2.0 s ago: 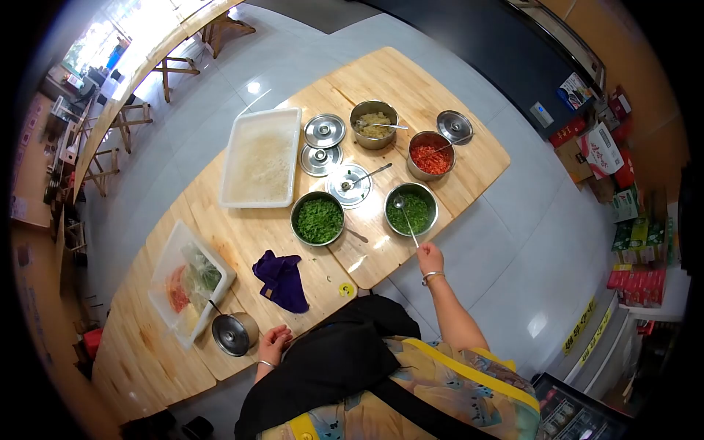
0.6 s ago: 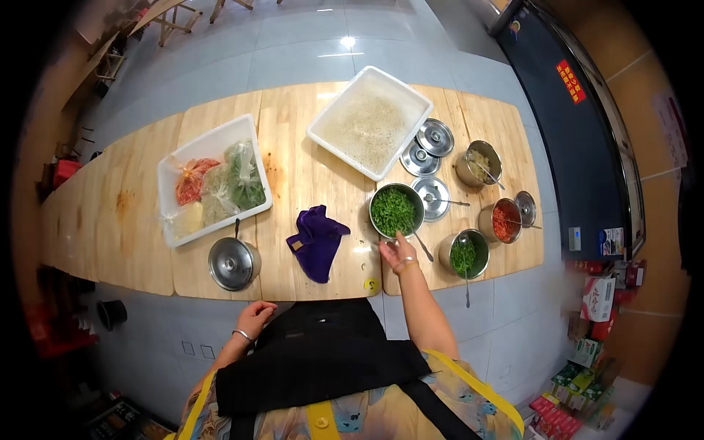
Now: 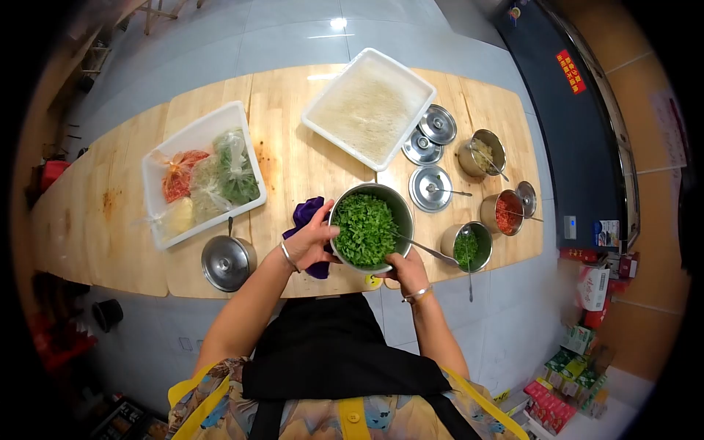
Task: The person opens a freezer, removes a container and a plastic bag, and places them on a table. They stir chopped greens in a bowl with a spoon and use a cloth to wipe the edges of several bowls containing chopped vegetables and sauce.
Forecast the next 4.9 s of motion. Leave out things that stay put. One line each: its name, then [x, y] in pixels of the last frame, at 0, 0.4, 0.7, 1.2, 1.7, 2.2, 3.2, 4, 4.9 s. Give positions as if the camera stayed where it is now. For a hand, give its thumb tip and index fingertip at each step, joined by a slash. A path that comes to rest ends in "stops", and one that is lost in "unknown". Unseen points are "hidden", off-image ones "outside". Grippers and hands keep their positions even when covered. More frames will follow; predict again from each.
steel pot of chopped leafy greens: [370, 228] [268, 230] [231, 226] [268, 232] [306, 202] [313, 190] [317, 182] [313, 186] [312, 185]
purple cloth: [310, 233] [318, 236] [308, 238] [307, 208] [321, 255] [408, 326] [398, 307] [393, 302] [387, 295]
steel spoon with broad handle: [427, 250] [336, 230] [246, 153] [286, 129] [349, 131] [342, 150] [340, 145] [346, 155] [349, 154]
left hand: [337, 234]/[336, 205] [244, 263]/[254, 239] [213, 268]/[229, 249] [252, 276]/[265, 265] [287, 252]/[299, 228] [308, 220]/[311, 212] [316, 207]/[321, 212] [290, 204]/[289, 208] [285, 203]/[286, 209]
right hand: [390, 255]/[385, 241] [321, 243]/[327, 214] [321, 223]/[321, 220] [320, 257]/[330, 238] [364, 231]/[340, 232] [421, 319]/[409, 314] [418, 298]/[408, 298] [411, 292]/[402, 290] [410, 288]/[408, 287]

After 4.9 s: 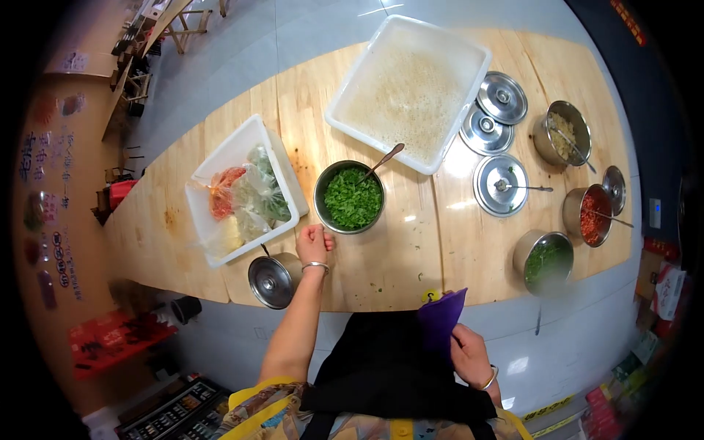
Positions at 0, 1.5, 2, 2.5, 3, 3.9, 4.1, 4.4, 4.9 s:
purple cloth: [440, 321] [473, 341] [487, 326] [486, 326] [486, 323] [450, 310] [484, 305] [351, 407] [416, 396]
large steel lid with knob: [486, 129] [486, 129] [486, 129] [486, 129] [487, 129] [483, 277] [406, 321] [363, 334] [328, 213]
steel lid flecked with greens: [502, 185] [502, 185] [506, 188] [519, 197] stops
left hand: [320, 223]/[322, 228] [473, 193]/[465, 179] [477, 183]/[472, 176] [498, 191]/[487, 182] [498, 134]/[491, 119] [467, 288]/[486, 241] [403, 333]/[440, 289] [377, 378]/[407, 345] [330, 219]/[315, 211]
right hand: [451, 336]/[449, 334] [482, 355]/[483, 347] [496, 338]/[493, 329] [493, 339]/[491, 330] [493, 341]/[488, 330] [419, 366]/[432, 361] [470, 357]/[482, 348] [332, 401]/[341, 401] [431, 415]/[430, 406]

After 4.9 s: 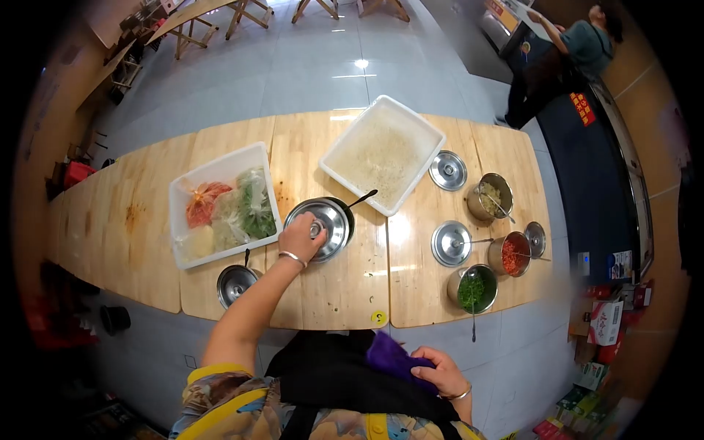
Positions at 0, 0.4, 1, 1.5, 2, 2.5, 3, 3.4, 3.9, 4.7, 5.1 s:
purple cloth: [396, 359] [403, 348] [397, 346] [402, 349] [424, 342] [361, 314] [354, 309] [349, 305] [344, 300] [339, 320] [339, 321]
large steel lid with knob: [317, 229] [326, 225] [327, 220] [320, 213] [313, 203] stops
large steel lid with knob: [448, 170] [448, 170] [448, 170] [448, 170] [448, 170] [448, 170] [448, 170] [436, 185] [494, 196] stops
left hand: [324, 230]/[313, 223] [334, 229]/[326, 218] [345, 241]/[342, 224] [339, 233]/[343, 227] [378, 299]/[384, 289] [358, 309]/[371, 312] [339, 268]/[346, 275] [352, 259]/[357, 267] [355, 261]/[360, 271] [346, 286]/[352, 297] [340, 312]/[346, 320]
right hand: [411, 372]/[409, 366] [411, 358]/[410, 352] [408, 355]/[405, 348] [408, 358]/[406, 353] [436, 349]/[431, 342] [418, 292]/[412, 285] [445, 174]/[445, 170] [434, 181]/[438, 177] [492, 192]/[497, 188] [494, 199]/[495, 200] [404, 304]/[399, 303]

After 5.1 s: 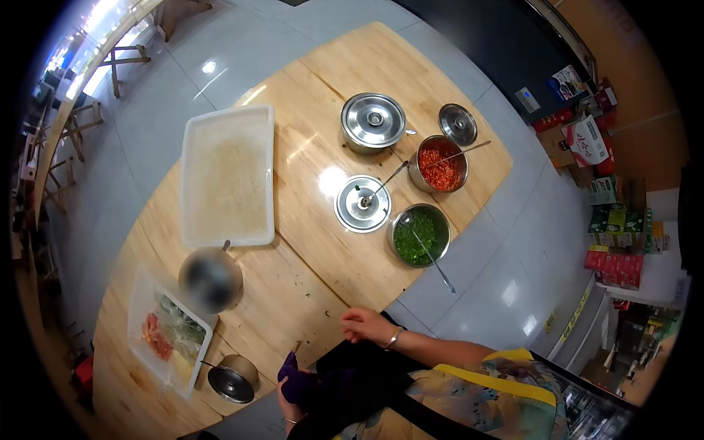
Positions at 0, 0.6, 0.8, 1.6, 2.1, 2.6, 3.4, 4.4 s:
purple cloth: [298, 381] [305, 387] [306, 392] [294, 388] [297, 387] [306, 387] [283, 437] [429, 326]
steel pot of chopped scallions: [419, 234] [410, 242] [376, 261] [310, 205] stops
long steel ladle: [430, 256] [425, 260] [402, 266] [335, 206] stops
steel pot of chopped red chili: [438, 165] [438, 165] [438, 165] [438, 165] [439, 164] [445, 213] [291, 339] [290, 337]
slim steel chili spoon: [462, 153] [462, 153] [462, 153] [462, 153] [465, 151] [472, 190] [296, 314] [294, 312]
left hand: [290, 376]/[305, 372] [291, 384]/[301, 382] [286, 390]/[298, 380] [292, 388]/[296, 377] [289, 383]/[298, 375] [297, 388]/[300, 378] [264, 438]/[271, 432] [310, 409]/[315, 396]
right hand: [344, 323]/[342, 321] [414, 269]/[416, 262] [390, 285]/[389, 274] [342, 231]/[341, 220] [444, 182]/[441, 184] [452, 236]/[456, 235] [305, 354]/[313, 356] [445, 336]/[438, 311]

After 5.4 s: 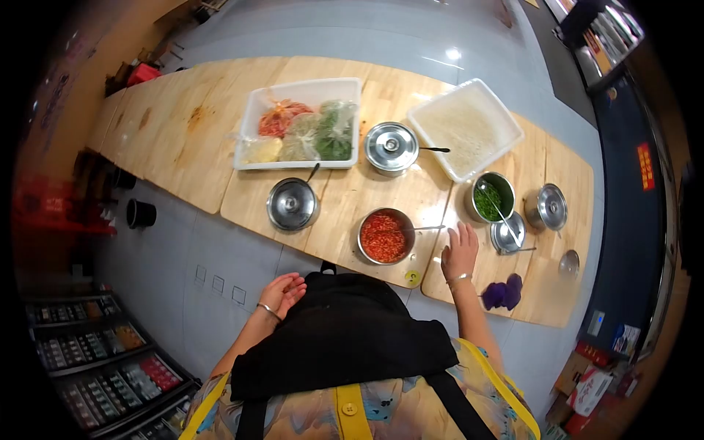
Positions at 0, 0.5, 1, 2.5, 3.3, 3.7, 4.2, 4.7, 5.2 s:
plastic bag of chopped red chili: [283, 118] [283, 118] [283, 118] [281, 117] [276, 91] [302, 159] [296, 126] [286, 128] [283, 124]
left hand: [289, 277]/[295, 275] [274, 231]/[275, 228] [261, 203]/[262, 199] [260, 108]/[261, 107] [256, 83]/[258, 78] [280, 133]/[281, 130] [274, 107]/[273, 109] [273, 117]/[271, 119] [272, 106]/[268, 110]
right hand: [453, 245]/[454, 230] [420, 238]/[419, 224] [411, 256]/[416, 250] [294, 255]/[296, 254] [330, 268]/[332, 266] [342, 242]/[345, 238] [354, 267]/[356, 263] [353, 292]/[353, 290] [381, 273]/[387, 268]

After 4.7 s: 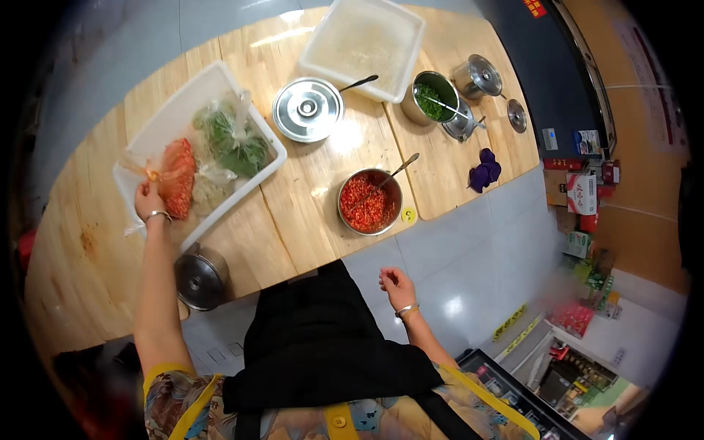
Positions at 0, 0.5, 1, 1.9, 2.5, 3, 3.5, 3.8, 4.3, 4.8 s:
purple cloth: [484, 170] [484, 170] [484, 170] [484, 170] [484, 170] [486, 169] [472, 165] [433, 161] [411, 160] [410, 163]
slim steel chili spoon: [395, 174] [395, 174] [395, 174] [389, 188] [371, 220] [355, 190] [337, 157] stops
left hand: [154, 178]/[153, 182] [144, 170]/[144, 177] [150, 176]/[149, 182] [348, 207]/[349, 202] [356, 220]/[355, 227] [345, 203]/[343, 205] [349, 192]/[342, 178] [354, 182]/[350, 173] [352, 175]/[354, 172] [350, 176]/[351, 172]
right hand: [383, 276]/[380, 273] [392, 239]/[392, 230] [391, 242]/[391, 226] [401, 185]/[403, 174] [369, 246]/[365, 240] [473, 182]/[477, 179] [470, 167]/[472, 168] [420, 172]/[422, 170] [395, 187]/[385, 174] [387, 194]/[381, 180]

